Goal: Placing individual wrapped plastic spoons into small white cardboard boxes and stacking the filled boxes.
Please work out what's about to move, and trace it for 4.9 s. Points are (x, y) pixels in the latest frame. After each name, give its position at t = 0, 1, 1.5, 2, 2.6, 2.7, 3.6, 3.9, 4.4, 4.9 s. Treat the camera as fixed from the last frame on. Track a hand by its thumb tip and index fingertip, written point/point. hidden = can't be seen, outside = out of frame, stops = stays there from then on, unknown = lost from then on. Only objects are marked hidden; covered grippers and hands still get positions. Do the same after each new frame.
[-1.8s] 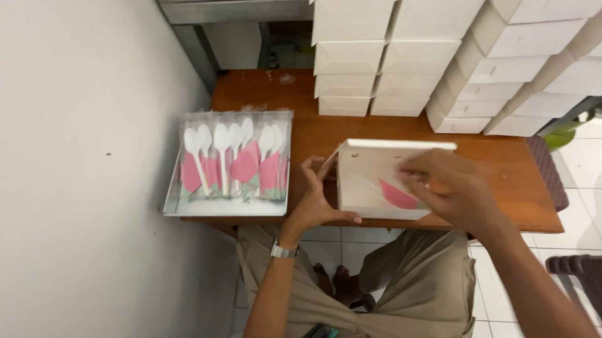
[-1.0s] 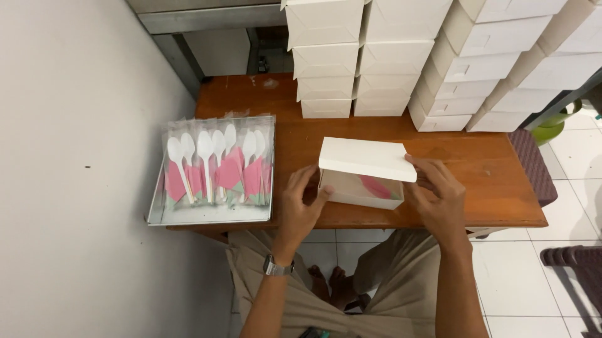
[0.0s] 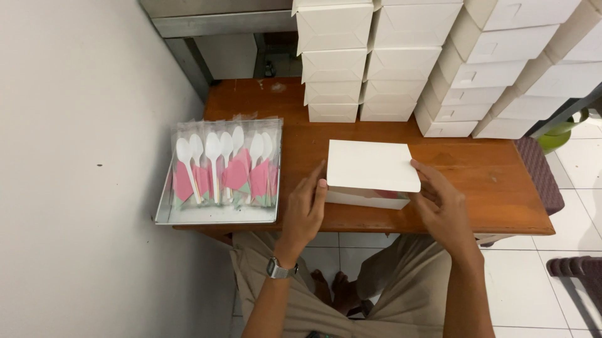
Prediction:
small white cardboard box: (371, 173) (369, 169) (371, 166) (370, 166) (370, 167) (370, 167) (370, 182) (378, 186) (388, 172) (345, 130)
left hand: (324, 179)/(328, 166) (333, 190)/(327, 159) (334, 187)/(330, 158) (338, 191)/(336, 157) (347, 191)/(350, 163) (345, 188)/(349, 164) (360, 237)/(336, 168) (352, 231)/(329, 165) (351, 200)/(309, 148) (332, 178)/(316, 122)
right hand: (410, 190)/(411, 162) (402, 197)/(400, 169) (400, 191)/(399, 167) (399, 194)/(401, 166) (397, 192)/(393, 172) (397, 193)/(392, 174) (418, 179)/(423, 167) (427, 207)/(433, 170) (407, 207)/(439, 165) (419, 196)/(446, 166)

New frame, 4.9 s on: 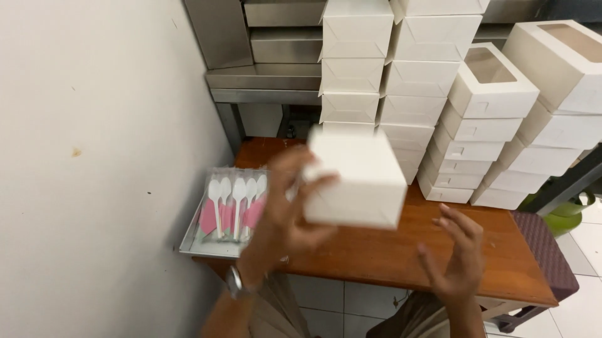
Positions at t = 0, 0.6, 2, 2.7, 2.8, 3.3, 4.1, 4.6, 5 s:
small white cardboard box: (354, 178) outside (437, 216) (438, 215) (437, 214) (434, 213) outside outside outside
left hand: (341, 216)/(333, 169) outside (341, 23)/outside (340, 32)/(332, 8) (342, 33)/(333, 10) (382, 148)/(391, 120) (309, 21)/outside (332, 15)/outside (351, 18)/outside
right hand: (416, 245)/(438, 219) (416, 227)/(415, 216) (426, 244)/(464, 229) (430, 242)/(467, 224) (430, 241)/(467, 224) (426, 246)/(469, 222) (411, 228)/(444, 196) (411, 226)/(428, 200) (410, 226)/(425, 200)

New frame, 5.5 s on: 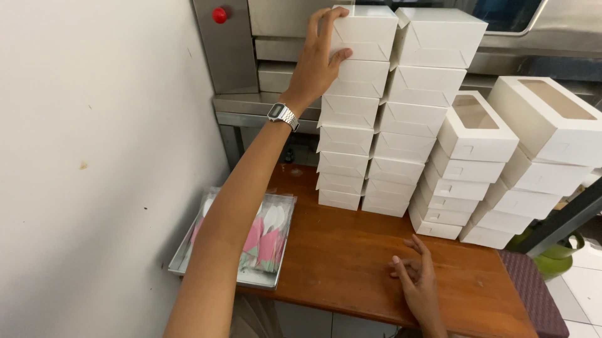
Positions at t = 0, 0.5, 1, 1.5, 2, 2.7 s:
small white cardboard box: (363, 34) (358, 45) hidden hidden hidden hidden
metal tray of wrapped spoons: (252, 238) (252, 238) (224, 238) (240, 231) (278, 252) (378, 275)
left hand: (348, 50)/(347, 17) (306, 108)/(290, 80) (216, 245)/(192, 229) (202, 229)/(192, 219) (240, 256)/(226, 237) (301, 264)/(305, 248)
right hand: (396, 260)/(412, 235) (396, 258)/(407, 236) (400, 259)/(409, 242) (316, 263)/(313, 256) (317, 279)/(321, 248) (437, 277)/(439, 259)

